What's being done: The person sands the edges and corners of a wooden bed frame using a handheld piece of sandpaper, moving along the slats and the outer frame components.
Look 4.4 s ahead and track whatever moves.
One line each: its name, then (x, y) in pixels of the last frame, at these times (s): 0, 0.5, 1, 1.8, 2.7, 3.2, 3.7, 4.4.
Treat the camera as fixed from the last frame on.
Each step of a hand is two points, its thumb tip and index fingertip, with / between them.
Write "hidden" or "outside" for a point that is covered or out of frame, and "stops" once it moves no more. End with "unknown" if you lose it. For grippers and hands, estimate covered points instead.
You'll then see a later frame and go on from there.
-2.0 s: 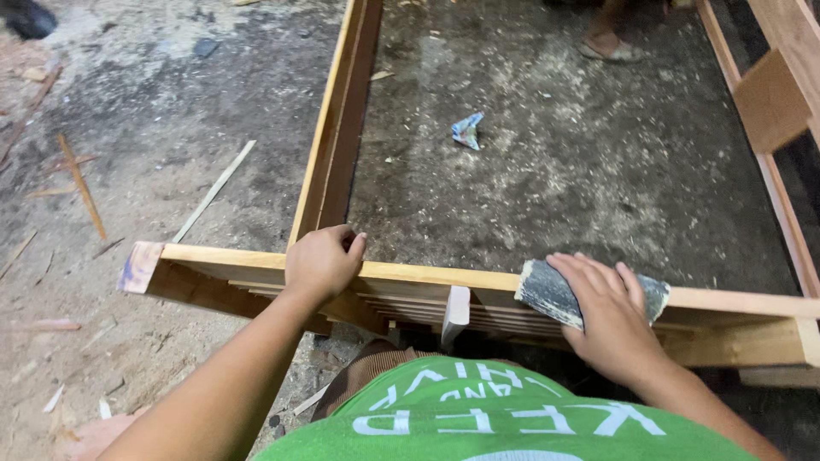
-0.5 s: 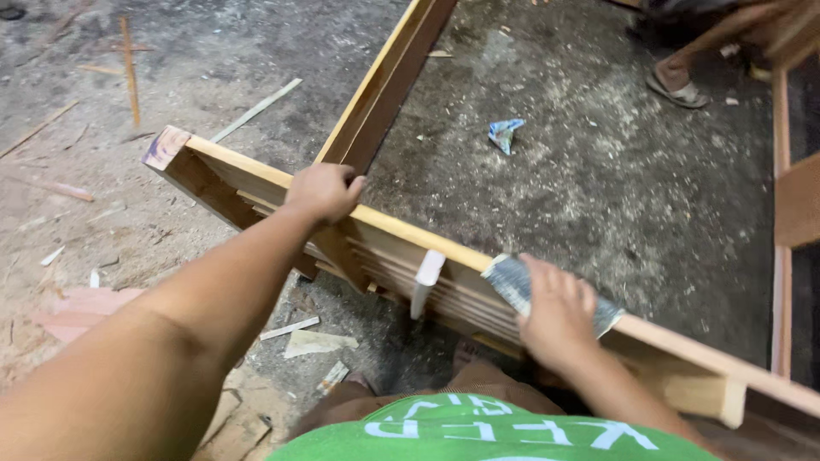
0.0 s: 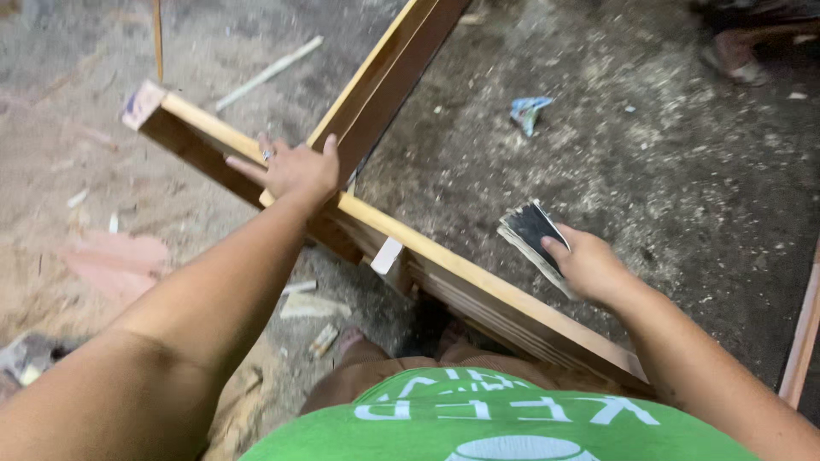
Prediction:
folded dark gray sandpaper: (538, 243) (432, 232) (448, 235) (446, 232) (433, 221) (477, 239) (396, 209) (362, 206)
left hand: (328, 137)/(302, 150) (327, 129)/(305, 145) (327, 126)/(309, 141) (331, 126)/(311, 147) (335, 125)/(318, 144) (337, 123)/(315, 125) (339, 116)/(332, 114) (332, 118)/(329, 121)
right hand: (545, 240)/(544, 239) (435, 240)/(435, 259) (456, 246)/(453, 268) (454, 253)/(449, 268) (439, 235)/(436, 258) (473, 244)/(477, 264) (389, 209)/(388, 220) (352, 209)/(354, 222)

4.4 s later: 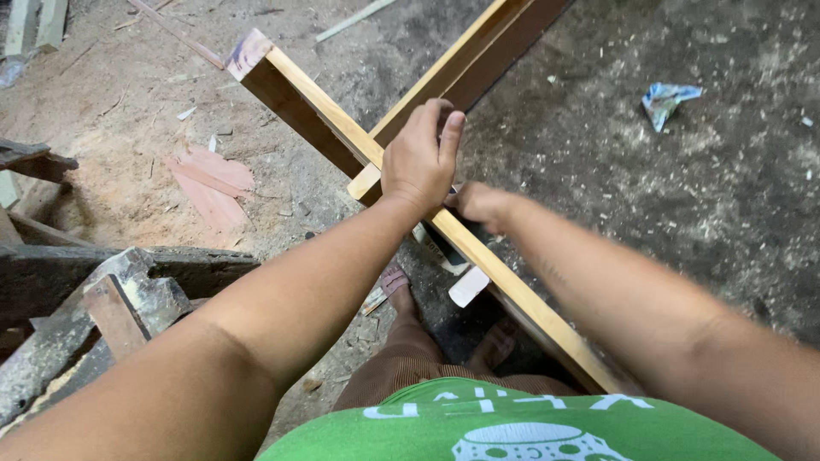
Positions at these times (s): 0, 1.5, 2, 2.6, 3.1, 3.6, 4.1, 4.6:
folded dark gray sandpaper: (452, 199) (789, 359) outside (697, 403) (705, 437) (693, 435) (630, 393) (626, 376)
left hand: (459, 110)/(449, 108) (779, 360)/(797, 303) outside (635, 308)/(593, 297) (584, 219)/(573, 121) (588, 206)/(556, 162) (586, 197)/(564, 166) (584, 193)/(576, 161)
right hand: (441, 202)/(439, 214) (793, 374)/(789, 350) outside (636, 412)/(686, 347) (687, 444)/(702, 367) outside/(683, 368) (605, 417)/(627, 325) (610, 402)/(625, 314)

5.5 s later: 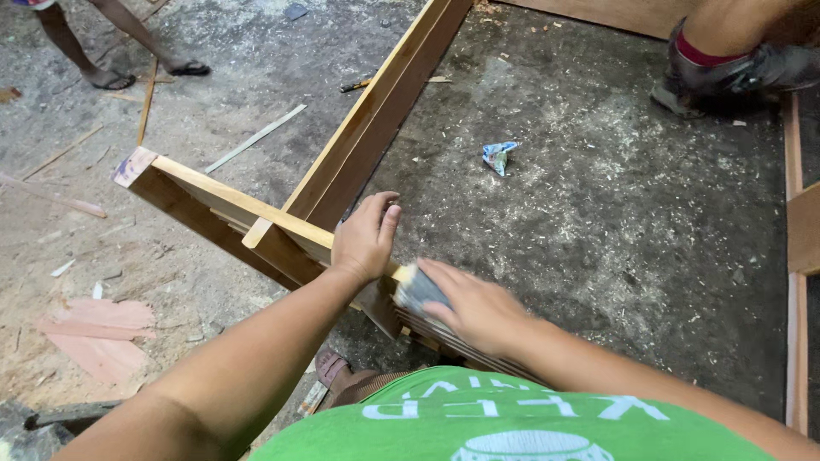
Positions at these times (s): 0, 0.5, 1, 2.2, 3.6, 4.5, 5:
folded dark gray sandpaper: (425, 293) (429, 289) (404, 275) (486, 314) (431, 290) (491, 312) (511, 323)
left hand: (400, 207)/(397, 196) (395, 204)/(385, 191) (345, 195)/(309, 183) (345, 209)/(316, 214) (411, 204)/(379, 162) (401, 193)/(376, 162) (396, 192)/(373, 166)
right hand: (427, 309)/(424, 260) (426, 304)/(423, 251) (406, 288)/(406, 247) (475, 335)/(482, 290) (431, 311)/(431, 263) (492, 331)/(478, 278) (503, 344)/(489, 288)

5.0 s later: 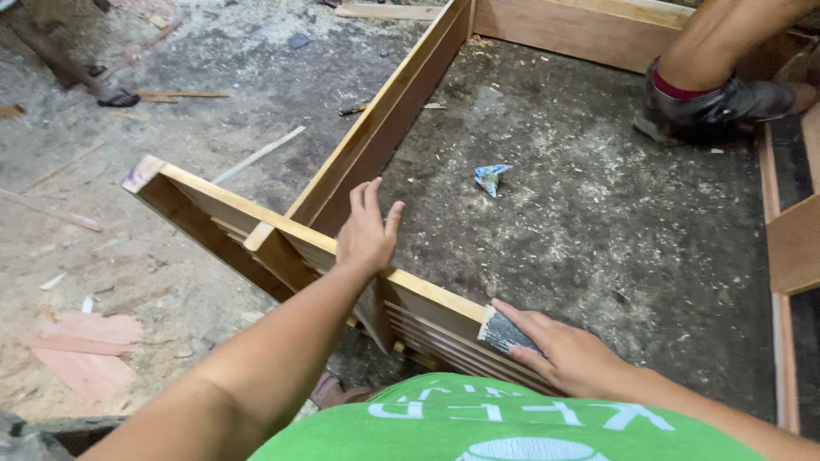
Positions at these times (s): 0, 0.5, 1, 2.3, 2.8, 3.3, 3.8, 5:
folded dark gray sandpaper: (512, 333) (487, 332) (460, 314) (592, 372) (603, 353) (596, 367) (549, 332) (557, 284)
left hand: (400, 204)/(376, 179) (405, 212)/(393, 213) (372, 199)/(325, 160) (476, 269)/(450, 247) (525, 316)/(473, 326) (500, 308)/(476, 282) (460, 255)/(432, 236) (449, 230)/(431, 194)
right hand: (505, 353)/(490, 298) (487, 380)/(468, 297) (459, 351)/(453, 280) (562, 401)/(561, 342) (594, 374)/(594, 358) (592, 386)/(582, 388) (563, 347)/(544, 349) (577, 260)/(550, 276)

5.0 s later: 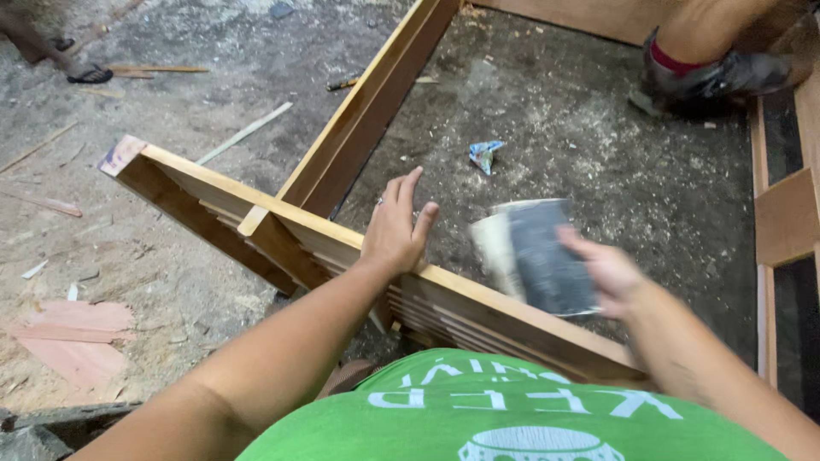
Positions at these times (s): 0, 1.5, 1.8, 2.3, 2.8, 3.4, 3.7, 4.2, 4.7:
folded dark gray sandpaper: (543, 257) (536, 225) (525, 227) (541, 236) (518, 316) (515, 303) stops
left hand: (435, 205)/(416, 169) (515, 204)/(512, 216) (505, 190)/(511, 205) (523, 191)/(526, 199) (461, 230)/(446, 224) (460, 218)/(450, 219) stops
right hand: (562, 232)/(537, 250) (547, 232)/(530, 235) (531, 237)/(520, 235) (556, 218)/(538, 218) (528, 342)/(501, 286) (517, 318)/(500, 294) (517, 300)/(492, 289) (508, 319)/(495, 299) (508, 318)/(503, 292)

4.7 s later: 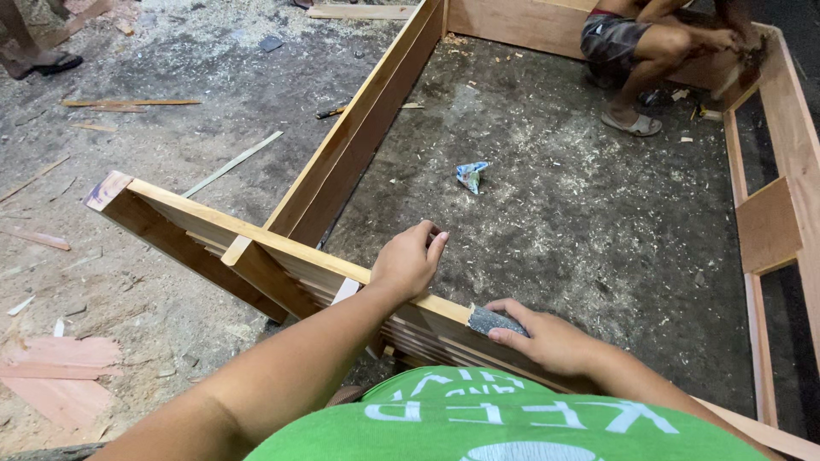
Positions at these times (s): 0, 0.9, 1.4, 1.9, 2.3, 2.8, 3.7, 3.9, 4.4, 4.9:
folded dark gray sandpaper: (498, 323) (499, 321) (499, 319) (498, 320) (499, 319) (501, 322) (489, 336) (487, 336) (629, 387) (585, 377)
left hand: (445, 235)/(434, 239) (443, 233)/(431, 237) (443, 233)/(431, 237) (445, 235)/(431, 247) (447, 237)/(431, 253) (446, 239)/(433, 250) (445, 249)/(434, 262) (440, 245)/(431, 261) (503, 254)/(499, 254) (556, 294)/(526, 303)
right hand: (493, 335)/(489, 309) (492, 332)/(485, 308) (491, 331)/(484, 307) (491, 330)/(485, 306) (490, 331)/(485, 306) (492, 333)/(494, 305) (469, 351)/(480, 321) (475, 358)/(476, 318) (640, 407)/(603, 368) (604, 401)/(587, 350)

